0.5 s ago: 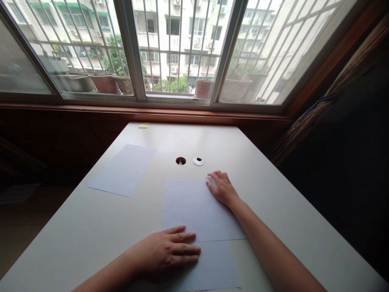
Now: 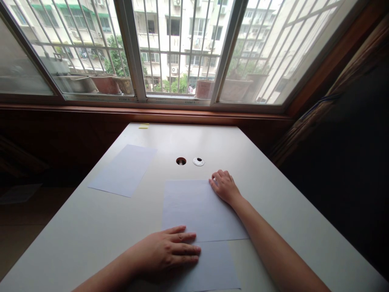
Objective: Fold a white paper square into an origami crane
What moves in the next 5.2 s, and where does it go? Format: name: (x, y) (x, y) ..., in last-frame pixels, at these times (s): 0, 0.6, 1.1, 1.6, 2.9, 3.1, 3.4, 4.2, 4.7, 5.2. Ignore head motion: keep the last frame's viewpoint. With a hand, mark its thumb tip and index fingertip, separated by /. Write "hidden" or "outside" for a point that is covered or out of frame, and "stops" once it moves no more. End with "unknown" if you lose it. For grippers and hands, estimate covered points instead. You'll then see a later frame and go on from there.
right hand: (211, 180)/(213, 180) (208, 180)/(210, 180) (206, 179)/(207, 181) (206, 179)/(207, 181) (206, 180)/(206, 180) (206, 182)/(205, 180) (198, 185)/(197, 181) (168, 186)/(166, 180) (175, 185)/(175, 180) (208, 178)/(210, 180)

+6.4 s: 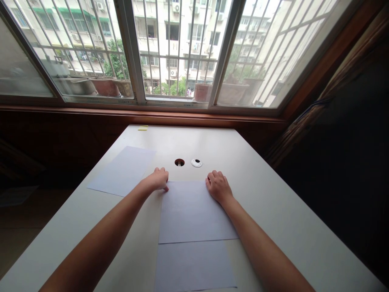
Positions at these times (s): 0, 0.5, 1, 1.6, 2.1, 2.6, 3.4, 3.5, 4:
overlapping white paper sheets: (196, 224) (196, 224) (196, 225) (196, 225) (191, 222) (187, 225) (189, 229) stops
left hand: (168, 190)/(167, 183) (167, 190)/(169, 180) (167, 190)/(168, 186) (168, 189)/(171, 181) (170, 182)/(170, 179) (172, 182)/(173, 176) stops
right hand: (209, 179)/(209, 181) (207, 179)/(207, 180) (207, 179)/(207, 179) (207, 179)/(207, 179) (191, 181)/(191, 178) (186, 181)/(186, 183) (206, 186)/(207, 188) stops

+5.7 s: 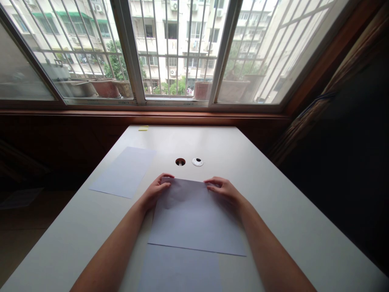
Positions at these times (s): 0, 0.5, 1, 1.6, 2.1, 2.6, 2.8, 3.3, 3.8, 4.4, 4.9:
overlapping white paper sheets: (191, 227) (191, 228) (190, 224) (188, 215) (189, 210) (188, 208) (189, 207) (190, 209) (191, 213) (192, 216) (192, 216)
left hand: (172, 184)/(173, 178) (173, 184)/(173, 176) (171, 182)/(172, 174) (172, 183)/(173, 175) (173, 185)/(174, 175) (172, 186)/(175, 176) (173, 186)/(175, 176) (174, 188)/(174, 175) (164, 194)/(159, 176) (153, 224)/(163, 214) (156, 232)/(169, 230)
right hand: (208, 187)/(205, 184) (203, 185)/(203, 186) (203, 181)/(203, 183) (206, 173)/(206, 175) (208, 172)/(207, 174) (213, 169)/(212, 168) (213, 174)/(211, 173) (208, 202)/(204, 202) (210, 204)/(205, 204) stops

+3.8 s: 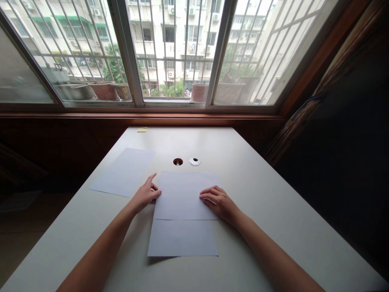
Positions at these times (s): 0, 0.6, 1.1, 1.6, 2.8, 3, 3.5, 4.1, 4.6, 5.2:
overlapping white paper sheets: (187, 208) (188, 211) (188, 211) (187, 208) (188, 201) stops
left hand: (162, 191)/(157, 174) (151, 218)/(161, 209) (154, 225)/(166, 224) (159, 227)/(169, 222) (163, 216)/(164, 221) (162, 212)/(159, 220) (158, 210)/(156, 203) (178, 231)/(189, 215) (186, 237)/(191, 217) (185, 239)/(187, 213)
right hand: (205, 200)/(200, 199) (206, 202)/(200, 200) (206, 202)/(201, 201) (212, 210)/(203, 207) (203, 219)/(204, 219) (202, 215)/(205, 218) (203, 215)/(211, 220) (202, 215)/(210, 219) (203, 215)/(210, 218) (205, 213)/(210, 216)

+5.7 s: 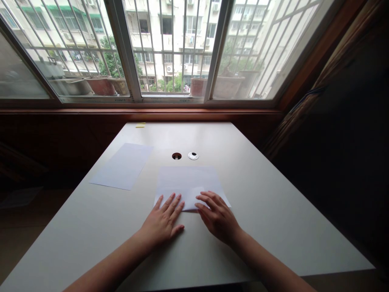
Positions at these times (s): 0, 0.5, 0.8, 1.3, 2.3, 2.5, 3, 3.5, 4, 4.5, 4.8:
left hand: (184, 227)/(186, 203) (178, 213)/(180, 196) (169, 191)/(170, 181) (164, 174)/(163, 166) (163, 171)/(160, 164) (164, 173)/(161, 167) (170, 175)/(162, 169) (170, 167)/(166, 159) (168, 168)/(168, 165) (165, 166)/(166, 163) (163, 164)/(165, 162)
right hand: (202, 211)/(194, 206) (196, 219)/(186, 212) (195, 218)/(185, 211) (195, 218)/(185, 211) (194, 219)/(186, 211) (195, 220)/(186, 211) (195, 219)/(186, 210) (194, 219)/(186, 210) (188, 176)/(182, 169) (174, 166)/(169, 160) (173, 167)/(167, 162)

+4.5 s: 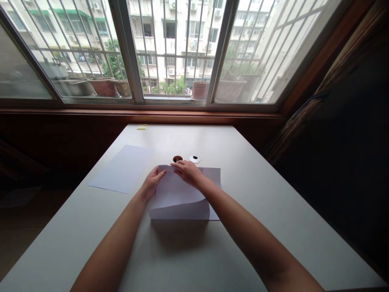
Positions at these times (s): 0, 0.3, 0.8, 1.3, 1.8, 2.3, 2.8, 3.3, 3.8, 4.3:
overlapping white paper sheets: (182, 194) (181, 195) (182, 196) (182, 197) (182, 199) (182, 200) (183, 200) (184, 203) (185, 206) (186, 208)
left hand: (167, 171)/(168, 167) (165, 169)/(167, 166) (162, 168)/(164, 170) (162, 168)/(163, 169) (162, 167)/(163, 167) (163, 169)/(164, 166) (165, 170)/(164, 166) (165, 172)/(166, 169) (174, 176)/(178, 177) (175, 178)/(180, 177)
right hand: (175, 171)/(170, 164) (174, 172)/(168, 166) (177, 170)/(170, 164) (178, 171)/(170, 164) (178, 172)/(169, 165) (178, 172)/(169, 166) (179, 173)/(171, 168) (188, 173)/(185, 174) (185, 175)/(182, 176) (185, 177)/(183, 178)

